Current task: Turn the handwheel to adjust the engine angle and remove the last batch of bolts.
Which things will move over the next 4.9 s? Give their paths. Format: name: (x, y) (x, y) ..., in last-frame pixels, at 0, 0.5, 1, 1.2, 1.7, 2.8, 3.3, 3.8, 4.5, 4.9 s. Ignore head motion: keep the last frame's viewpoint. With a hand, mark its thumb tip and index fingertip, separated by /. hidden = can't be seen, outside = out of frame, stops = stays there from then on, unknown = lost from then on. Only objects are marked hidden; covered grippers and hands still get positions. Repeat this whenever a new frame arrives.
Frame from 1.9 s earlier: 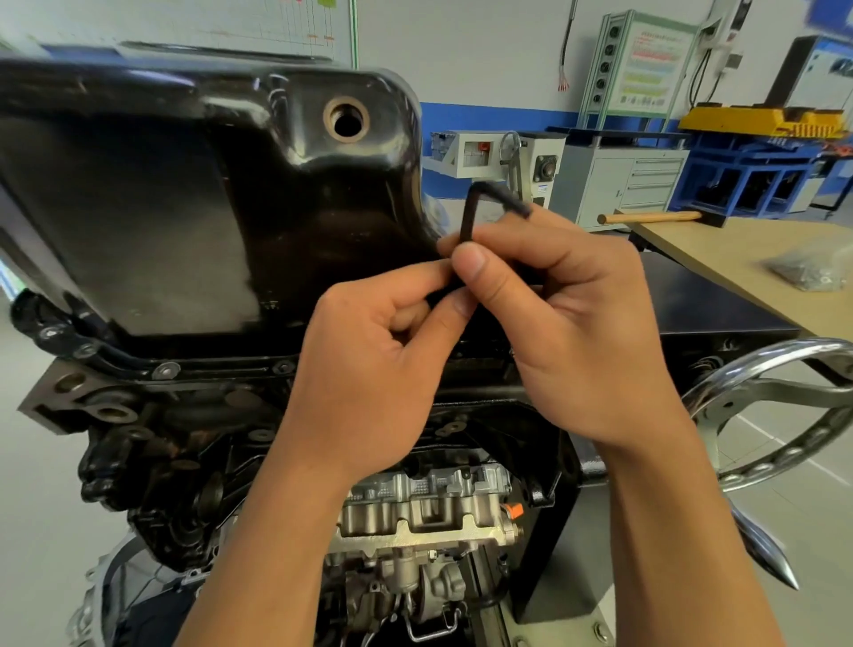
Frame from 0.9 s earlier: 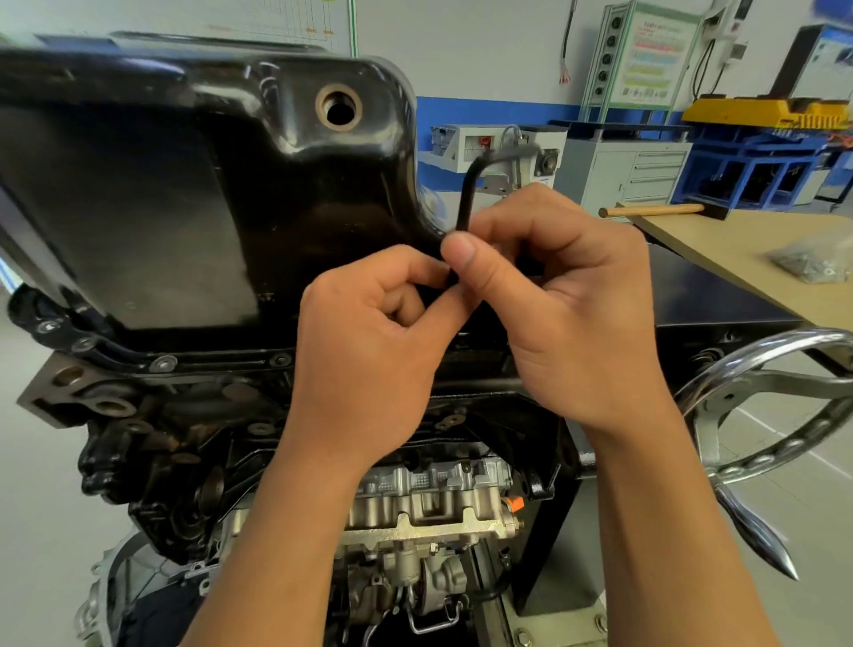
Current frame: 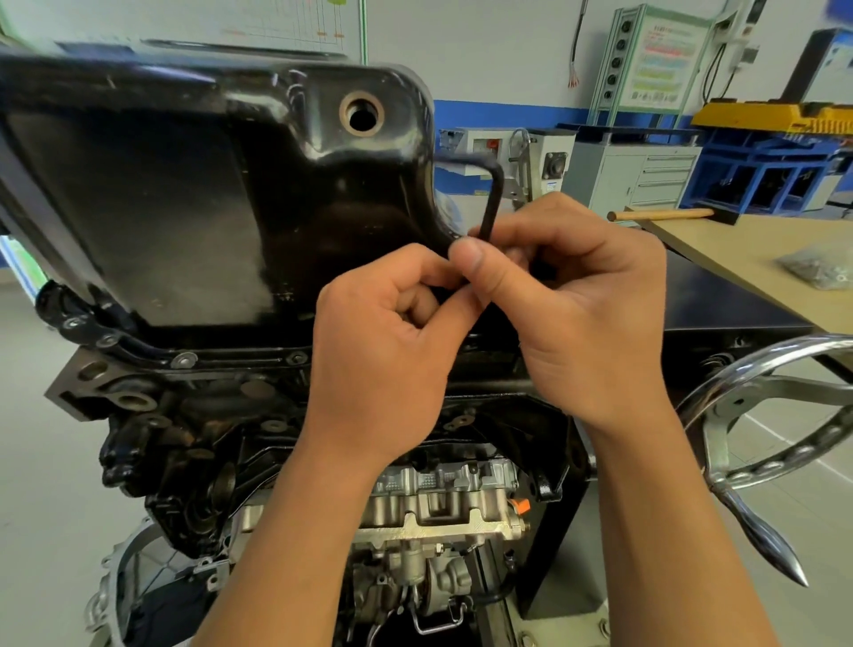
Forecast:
black L-shaped hex key: (484, 240) (473, 243) (474, 242) (470, 229) (469, 230) (492, 217) (489, 223) (494, 232) (508, 219) (530, 217)
left hand: (488, 273)/(483, 296) (490, 273)/(479, 306) (486, 273)/(481, 305) (481, 272)/(488, 281) (479, 271)/(489, 282) (488, 273)/(501, 272) (494, 268)/(476, 292) (495, 270)/(483, 298) (500, 297)/(491, 304) (490, 329)/(490, 319)
right hand: (457, 250)/(469, 233) (456, 251)/(472, 230) (450, 254)/(464, 231) (458, 249)/(451, 241) (451, 240)/(446, 240) (482, 228)/(471, 224) (480, 230)/(488, 226) (468, 241)/(472, 250) (474, 233)/(461, 240) (513, 222)/(487, 246)

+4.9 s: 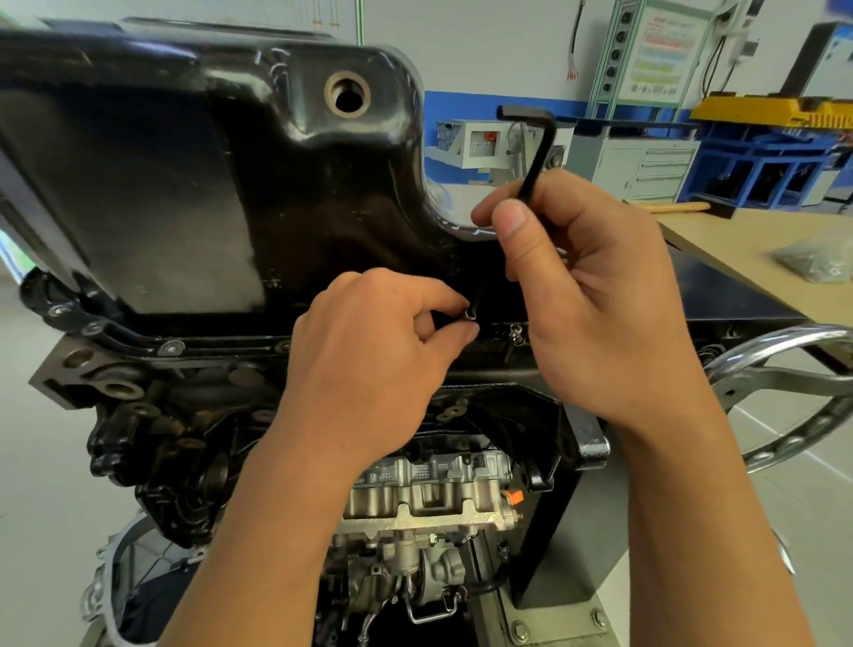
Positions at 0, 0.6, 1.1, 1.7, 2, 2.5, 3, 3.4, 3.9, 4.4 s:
black L-shaped hex key: (520, 203) outside hidden outside outside outside outside (659, 204) (605, 215) (557, 232)
small steel socket bolt: (471, 316) (807, 350) hidden hidden hidden hidden hidden hidden hidden hidden
left hand: (480, 318)/(480, 307) (774, 345)/(833, 337) outside outside outside outside outside (520, 252)/(546, 234) (530, 245)/(570, 220) (526, 295)/(560, 266)
right hand: (503, 208)/(476, 232) outside outside outside outside outside (852, 249)/(803, 258) (676, 153)/(657, 209) (625, 169)/(598, 204) (570, 184)/(547, 215)

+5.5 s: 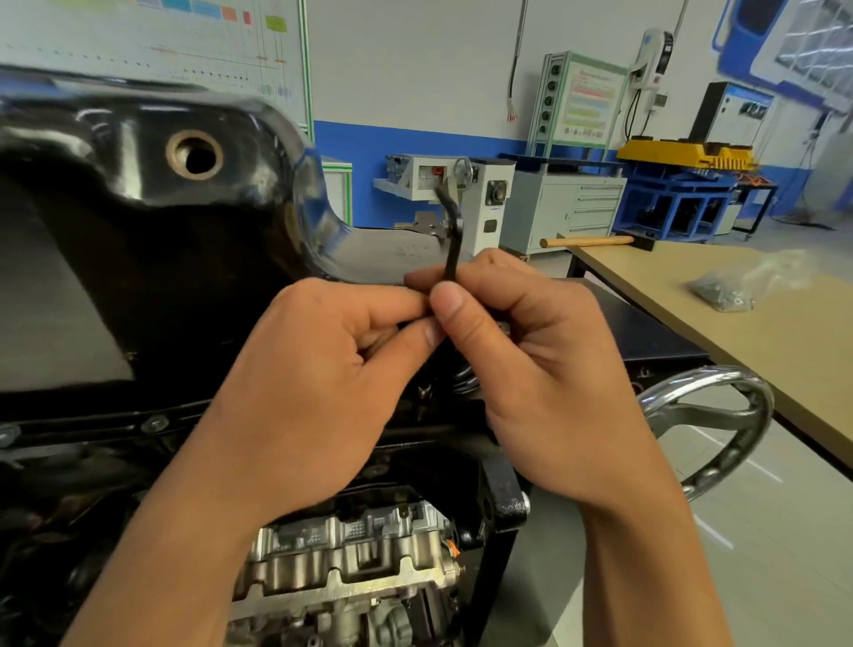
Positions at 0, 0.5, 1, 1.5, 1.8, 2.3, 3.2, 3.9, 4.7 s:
black L-shaped hex key: (449, 277) (449, 293) (459, 279) (442, 283) (460, 290) (451, 284) (474, 282) (469, 273) (489, 273)
small steel socket bolt: (424, 394) hidden hidden hidden hidden hidden hidden hidden (430, 374)
left hand: (466, 317)/(454, 370) (449, 320)/(460, 360) (449, 321)/(466, 348) (449, 325)/(457, 354) (464, 323)/(441, 357) (464, 327)/(427, 358) (466, 329)/(456, 361) (460, 322)/(467, 370) (470, 379)/(460, 376)
right hand: (438, 292)/(401, 287) (449, 295)/(422, 296) (454, 288)/(428, 306) (432, 285)/(416, 302) (426, 291)/(427, 294) (424, 302)/(425, 302) (433, 284)/(420, 287) (455, 281)/(425, 278) (481, 279)/(444, 272)

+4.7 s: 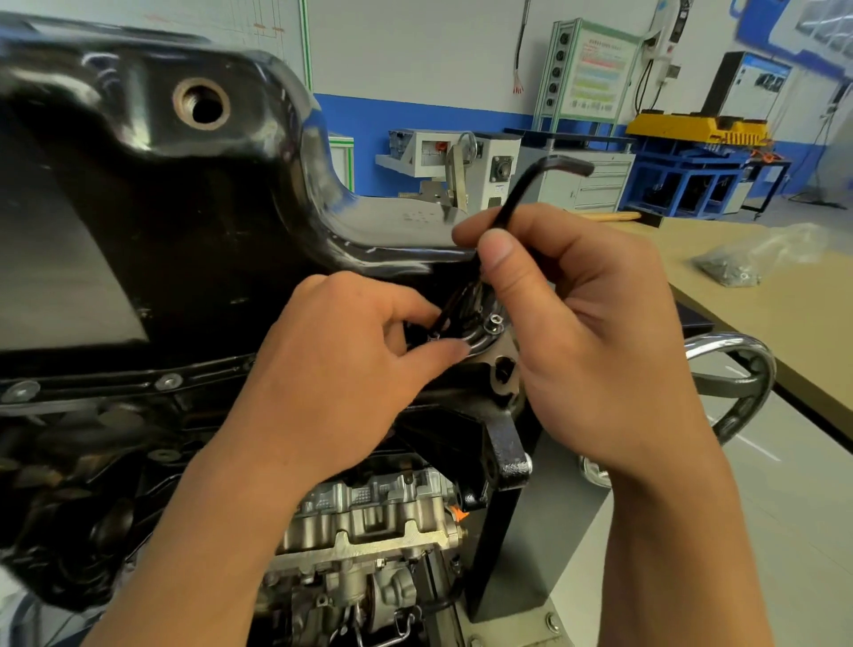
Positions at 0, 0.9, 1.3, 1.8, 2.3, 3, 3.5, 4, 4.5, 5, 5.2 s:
black L-shaped hex key: (497, 229) (479, 240) (441, 230) (472, 225) (490, 231) (604, 207) outside outside outside outside (744, 241)
small steel socket bolt: (436, 337) (434, 347) (432, 352) (437, 336) (449, 327) (470, 312) hidden hidden hidden hidden hidden
left hand: (476, 338)/(467, 336) (470, 306)/(482, 291) (465, 296)/(438, 299) (450, 335)/(447, 337) (458, 302)/(494, 298) (501, 314)/(508, 327) outside outside outside outside (675, 268)/(687, 234)
right hand: (488, 236)/(452, 229) (456, 244)/(447, 256) (427, 243)/(427, 243) (469, 236)/(437, 243) (468, 237)/(444, 263) (595, 187)/(554, 217) outside outside outside outside (711, 251)/(732, 247)

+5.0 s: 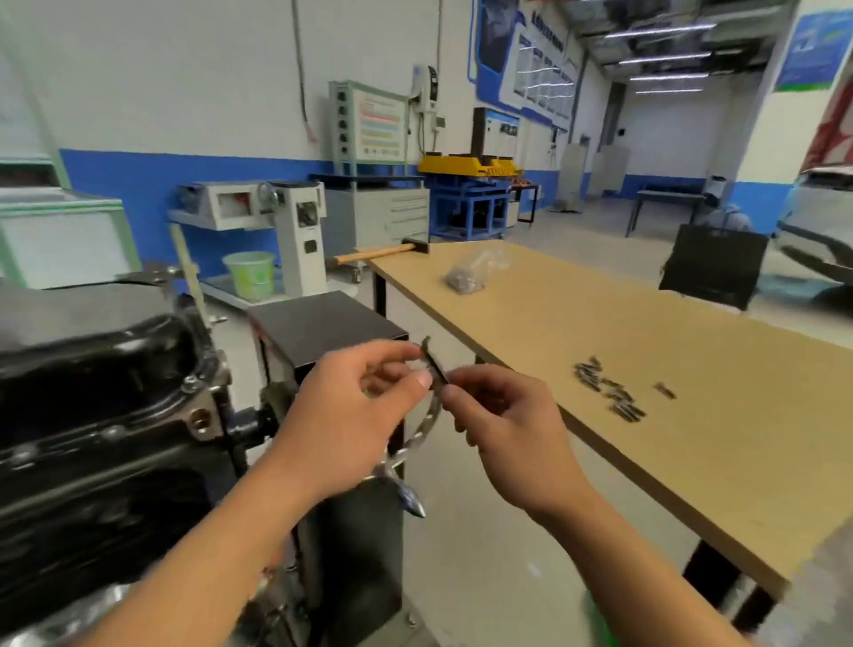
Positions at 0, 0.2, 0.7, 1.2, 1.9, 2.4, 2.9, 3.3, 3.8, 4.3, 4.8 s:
black L-shaped hex key: (441, 376) (273, 302) (176, 292) (174, 288) (170, 309) (170, 304) (166, 305) (166, 313) (186, 304) stops
left hand: (429, 371)/(433, 346) (237, 326)/(249, 301) (190, 329)/(200, 327) (189, 327)/(198, 327) (196, 337)/(177, 348) (188, 325)/(195, 325) (177, 332)/(147, 334) (175, 326)/(172, 336) (196, 321)/(203, 334) (203, 323)/(213, 331) (205, 323)/(207, 337)
right hand: (441, 387)/(434, 384) (259, 311)/(264, 308) (169, 289)/(157, 295) (165, 279)/(146, 290) (169, 301)/(153, 292) (158, 294)/(135, 285) (138, 305)/(159, 302) (148, 301)/(148, 300) (185, 293)/(160, 299) stops

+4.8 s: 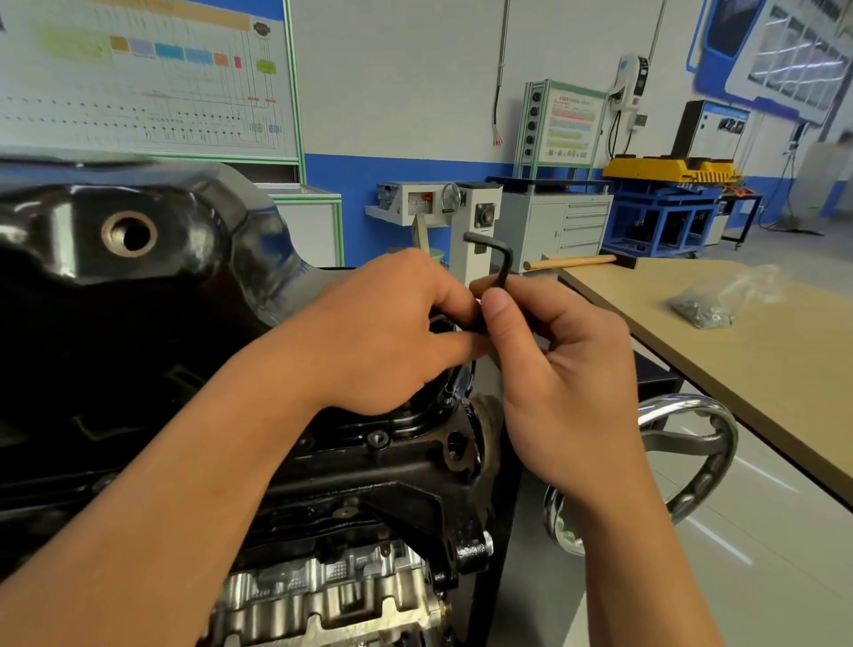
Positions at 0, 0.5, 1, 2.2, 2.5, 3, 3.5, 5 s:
left hand: (506, 337)/(500, 354) (502, 332)/(499, 344) (501, 340)/(506, 351) (519, 349)/(490, 335) (505, 339)/(506, 339) (502, 336)/(503, 341) (502, 339)/(488, 339) (516, 345)/(507, 339)
right hand: (487, 295)/(462, 297) (490, 294)/(463, 299) (499, 282)/(467, 289) (490, 286)/(498, 295) (479, 287)/(472, 279) (475, 291)/(466, 292) (475, 293)/(461, 299) (491, 293)/(464, 310)

